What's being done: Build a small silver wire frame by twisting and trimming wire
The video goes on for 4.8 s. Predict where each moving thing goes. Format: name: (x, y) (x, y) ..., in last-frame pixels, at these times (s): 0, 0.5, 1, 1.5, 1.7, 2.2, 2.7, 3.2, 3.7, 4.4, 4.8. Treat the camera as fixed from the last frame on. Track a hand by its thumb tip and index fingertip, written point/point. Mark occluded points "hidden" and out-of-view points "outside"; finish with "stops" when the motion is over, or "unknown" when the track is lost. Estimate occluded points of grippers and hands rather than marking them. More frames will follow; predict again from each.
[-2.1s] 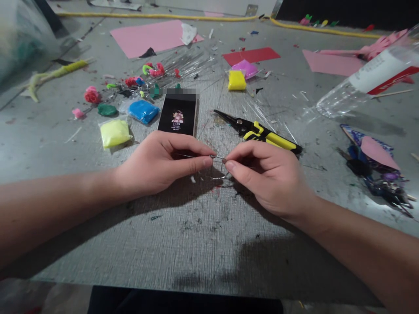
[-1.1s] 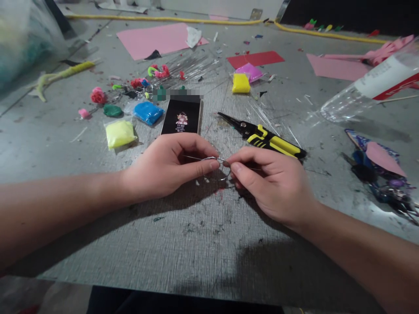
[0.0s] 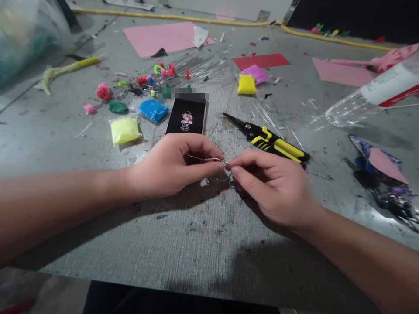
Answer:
twisted silver wire loop: (221, 170) (221, 171) (220, 174) (220, 185) (218, 184) (221, 191) (223, 203) (223, 204) (228, 174) (227, 167) (227, 162)
left hand: (224, 168)/(222, 167) (222, 168)/(226, 167) (223, 171)/(227, 171) (222, 184)/(230, 182) (221, 185)/(229, 181) (225, 191)/(232, 187) (225, 204)/(234, 201) (222, 208)/(234, 206) (228, 175)/(232, 170) (233, 167)/(231, 165) (230, 162)/(229, 153)
right hand: (231, 170)/(228, 174) (232, 170)/(226, 175) (229, 173)/(227, 176) (225, 186)/(232, 192) (221, 190)/(232, 190) (221, 193)/(231, 184) (224, 202)/(230, 177) (221, 210)/(236, 200) (235, 176)/(231, 180) (236, 166)/(231, 170) (239, 162)/(234, 166)

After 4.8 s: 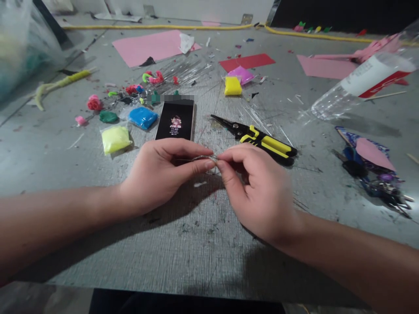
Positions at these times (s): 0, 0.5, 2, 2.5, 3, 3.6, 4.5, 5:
twisted silver wire loop: (212, 163) (208, 163) (208, 166) (207, 165) (206, 160) (203, 166) (204, 169) (205, 169)
left hand: (216, 164)/(214, 154) (213, 163)/(210, 161) (212, 170)/(209, 165) (209, 166)/(214, 159) (206, 161)/(208, 148) (207, 159)/(209, 151) (204, 158)/(209, 153) (207, 161)/(207, 155)
right hand: (223, 162)/(217, 167) (222, 163)/(216, 168) (220, 167)/(216, 168) (223, 164)/(227, 162) (235, 158)/(234, 159) (234, 164)/(226, 168) (233, 163)/(226, 166) (233, 162)/(226, 163)

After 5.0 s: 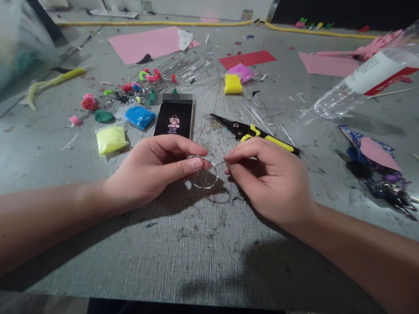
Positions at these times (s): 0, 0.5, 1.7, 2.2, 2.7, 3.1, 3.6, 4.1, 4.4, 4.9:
twisted silver wire loop: (204, 172) (209, 178) (213, 174) (216, 172) (216, 171) (218, 171) (221, 170) (218, 174) (214, 184) (213, 188)
left hand: (207, 163)/(206, 156) (210, 170)/(207, 165) (209, 178)/(206, 180) (209, 177)/(204, 180) (208, 179)/(200, 183) (209, 178)/(203, 180) (208, 180)/(212, 178) (208, 189)/(213, 171) (210, 179)/(213, 168) (211, 190)/(215, 176)
right hand: (234, 164)/(227, 165) (236, 168)/(225, 172) (219, 172)/(220, 164) (222, 167)/(221, 165) (221, 167)/(223, 169) (225, 164)/(224, 167) (231, 160)/(230, 164) (228, 163)/(226, 168) (221, 176)/(219, 180) (219, 179)/(222, 185)

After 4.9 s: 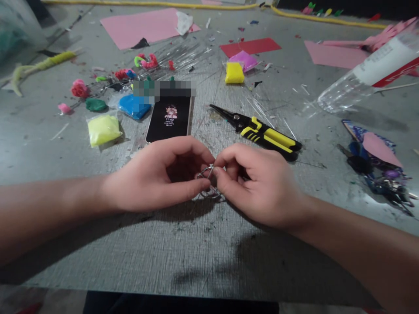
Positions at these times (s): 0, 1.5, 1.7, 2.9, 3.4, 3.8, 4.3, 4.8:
twisted silver wire loop: (210, 181) (208, 183) (208, 184) (207, 188) (208, 187) (208, 183) (206, 172) (203, 158)
left hand: (208, 183)/(213, 169) (201, 185)/(209, 175) (198, 187)/(210, 175) (202, 189)/(208, 185) (204, 192)/(212, 184) (207, 184)/(209, 175) (206, 171)/(200, 162) (204, 157)/(196, 141)
right hand: (216, 173)/(220, 179) (215, 171)/(217, 178) (215, 172)/(216, 178) (211, 179)/(216, 183) (212, 178)/(216, 181) (212, 172)/(212, 174) (215, 166)/(215, 163) (217, 172)/(224, 167)

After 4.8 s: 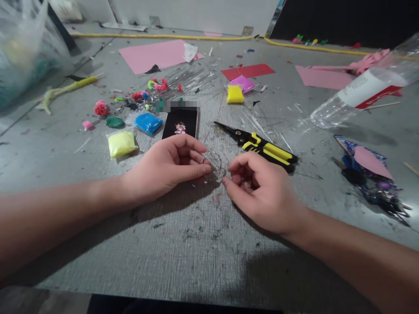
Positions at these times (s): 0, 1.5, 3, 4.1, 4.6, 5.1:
twisted silver wire loop: (212, 169) (213, 168) (212, 168) (213, 177) (216, 177) (216, 174)
left hand: (213, 169)/(205, 154) (212, 164)/(209, 156) (214, 167)/(210, 165) (217, 176)/(212, 171) (218, 182)/(216, 168) (221, 181)/(224, 165)
right hand: (224, 181)/(231, 178) (229, 188)/(208, 190) (216, 190)/(207, 188) (217, 196)/(214, 194) stops

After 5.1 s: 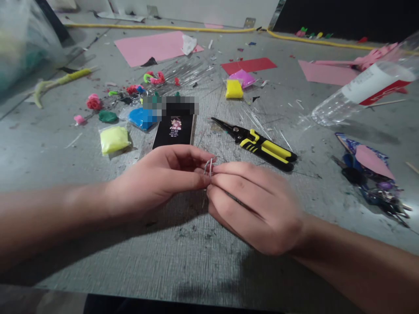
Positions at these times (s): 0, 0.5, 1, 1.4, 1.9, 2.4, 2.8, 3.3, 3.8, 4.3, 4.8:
twisted silver wire loop: (209, 173) (207, 176) (207, 177) (207, 176) (209, 179) (211, 179) (206, 177) (207, 179) (210, 181) (210, 184) (211, 186)
left hand: (215, 180)/(219, 164) (216, 186)/(213, 169) (214, 187)/(210, 178) (212, 185)/(215, 163) (209, 172)/(214, 161) (220, 199)/(229, 165) (218, 190)/(222, 167) (217, 184)/(216, 168) (217, 189)/(214, 175) (217, 193)/(215, 178) (217, 196)/(216, 183)
right hand: (212, 195)/(209, 196) (211, 199)/(206, 196) (216, 183)/(210, 184) (214, 186)/(208, 183) (215, 195)/(209, 194) (217, 195)/(211, 196) (218, 204)/(209, 201) (215, 209)/(207, 205) (213, 201)/(208, 200) (215, 190)/(211, 182) (215, 188)/(215, 184)

